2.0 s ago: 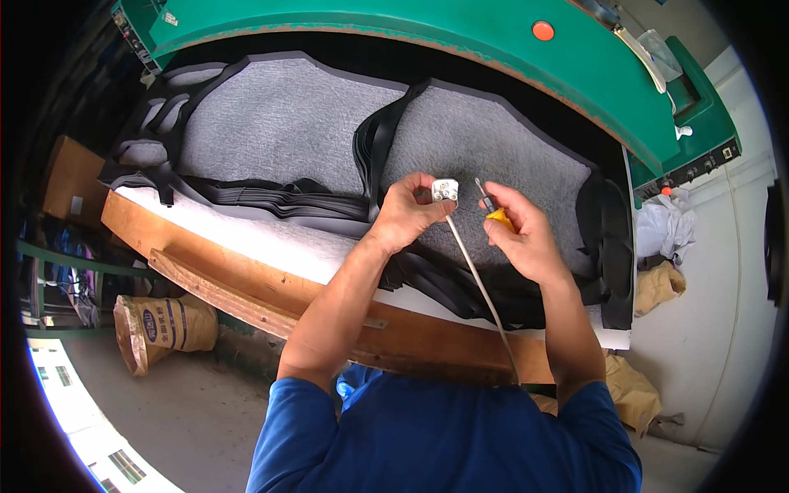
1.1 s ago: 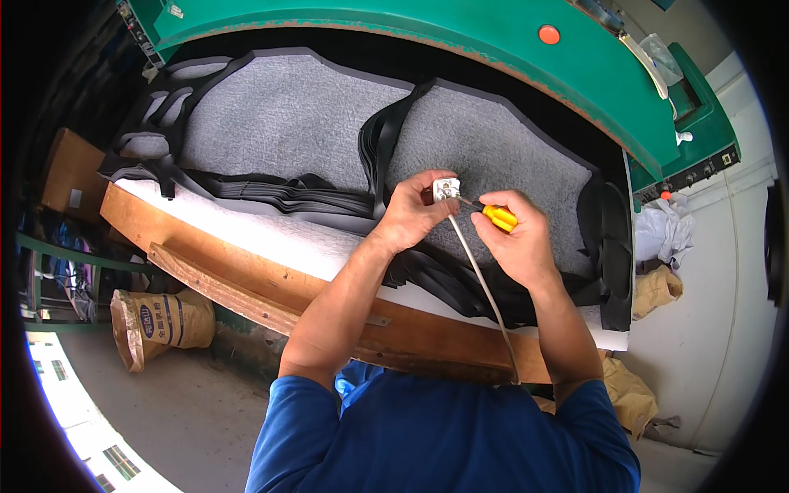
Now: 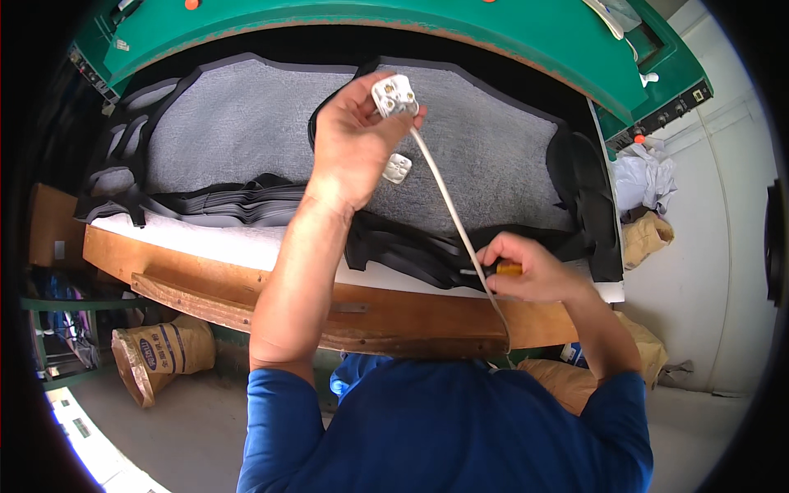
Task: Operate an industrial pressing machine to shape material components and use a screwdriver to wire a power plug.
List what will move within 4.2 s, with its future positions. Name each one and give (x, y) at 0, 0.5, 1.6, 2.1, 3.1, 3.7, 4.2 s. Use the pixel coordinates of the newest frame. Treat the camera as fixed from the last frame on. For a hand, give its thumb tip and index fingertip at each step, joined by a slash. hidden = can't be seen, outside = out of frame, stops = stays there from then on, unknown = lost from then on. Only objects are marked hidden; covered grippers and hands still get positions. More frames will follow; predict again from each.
white power plug: (394, 96) (419, 85) (414, 148) (416, 153) (414, 147) stops
yellow-handled screwdriver: (498, 269) (407, 368) (461, 158) (449, 157) (443, 140) (446, 139) (447, 131)
grey-white power cable: (469, 244) (420, 225) (485, 257) stops
left hand: (406, 117)/(397, 83) (423, 108)/(423, 81) (423, 166)/(420, 138) (423, 165)/(422, 140) (422, 164)/(419, 135) (411, 144)/(420, 133) (411, 142)/(420, 133)
right hand: (487, 275)/(484, 259) (389, 361)/(361, 338) (451, 166)/(455, 153) (443, 165)/(446, 150) (438, 147)/(443, 133) (441, 141)/(435, 122) (444, 142)/(441, 125)

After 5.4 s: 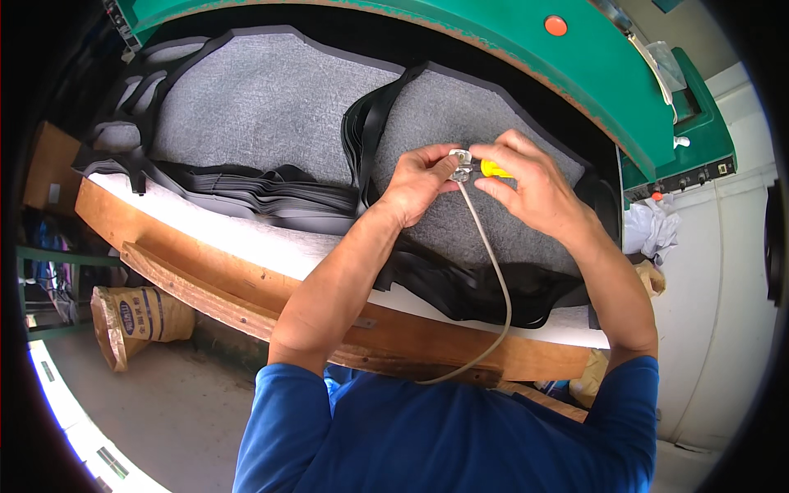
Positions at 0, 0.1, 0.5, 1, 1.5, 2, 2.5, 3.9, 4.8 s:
white power plug: (460, 164) (459, 165) (458, 163) (457, 162) (460, 161) (460, 163) (460, 161) (421, 176) (428, 176)
yellow-handled screwdriver: (488, 168) (496, 160) (499, 163) (496, 158) (487, 152) (495, 145) (524, 182) (473, 195) (470, 180)
left hand: (458, 160)/(462, 153) (456, 158)/(461, 152) (456, 155)/(460, 150) (454, 154)/(458, 149) (455, 151)/(460, 151) (452, 149)/(459, 151) (450, 151)/(460, 151) (426, 149)/(439, 157) (436, 153)/(438, 156)
right hand: (485, 175)/(488, 156) (495, 175)/(496, 156) (487, 169)/(488, 151) (485, 165)/(482, 146) (472, 157)/(475, 134) (478, 152)/(477, 132) (512, 186)/(512, 174) (469, 203)/(470, 184) (463, 197)/(468, 177)

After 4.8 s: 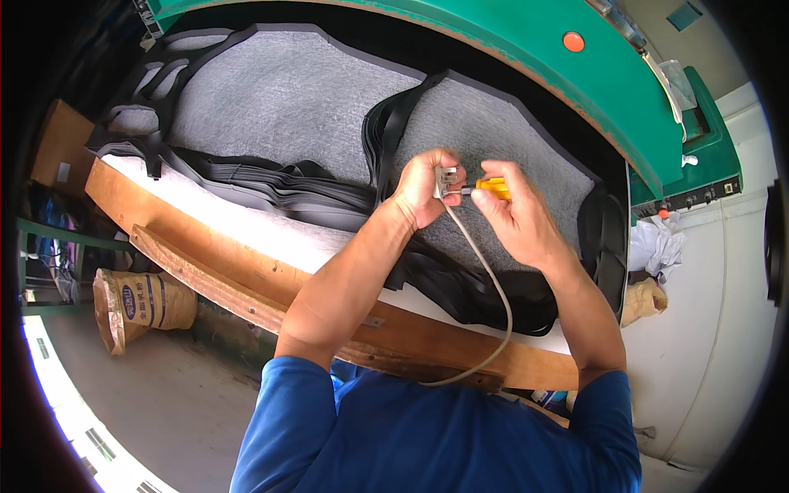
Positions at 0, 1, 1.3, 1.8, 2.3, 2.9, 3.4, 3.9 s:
white power plug: (444, 181) (452, 186) (456, 185) (468, 180) (469, 176) (464, 173) stops
yellow-handled screwdriver: (485, 187) (495, 198) (498, 196) (511, 196) (532, 208) (485, 242) (493, 247) (498, 236)
left hand: (453, 159)/(454, 162) (462, 163)/(463, 170) (465, 158)/(470, 172) (470, 162)/(482, 163) (472, 159)/(478, 163) (471, 159)/(468, 157) stops
right hand: (477, 203)/(483, 184) (491, 196)/(483, 187) (494, 204)/(488, 186) (516, 206)/(511, 184) (532, 189)/(525, 187) (470, 218)/(472, 223) (474, 226)/(481, 232) (480, 230)/(488, 230)

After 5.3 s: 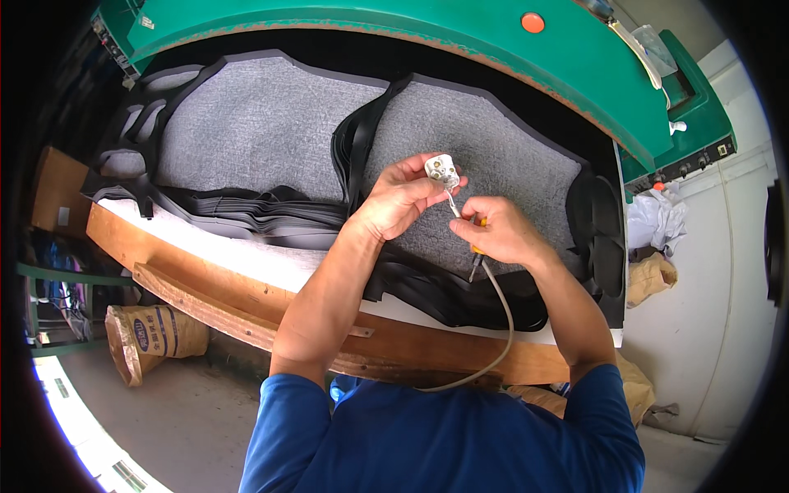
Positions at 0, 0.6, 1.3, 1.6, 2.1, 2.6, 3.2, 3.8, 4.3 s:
white power plug: (441, 171) (439, 173) (433, 165) (430, 164) (437, 170) (450, 192) (423, 191) (395, 190) (395, 190)
yellow-handled screwdriver: (478, 248) (473, 217) (479, 241) (486, 240) (488, 244) (493, 239) (494, 240) (498, 246) (497, 246)
left hand: (441, 185)/(450, 159) (445, 188)/(447, 159) (416, 163)/(437, 151) (420, 159)/(434, 151) (427, 162)/(439, 155) (446, 181)/(451, 177) (437, 188)/(437, 178) (469, 188)/(472, 188) (477, 194)/(481, 192)
right hand: (456, 225)/(463, 230) (457, 200)/(458, 202) (464, 215)/(469, 222) (470, 217)/(473, 223) (474, 215)/(478, 223) (479, 212)/(481, 218) (484, 204)/(481, 210) (491, 204)/(478, 212) (492, 205)/(479, 210)

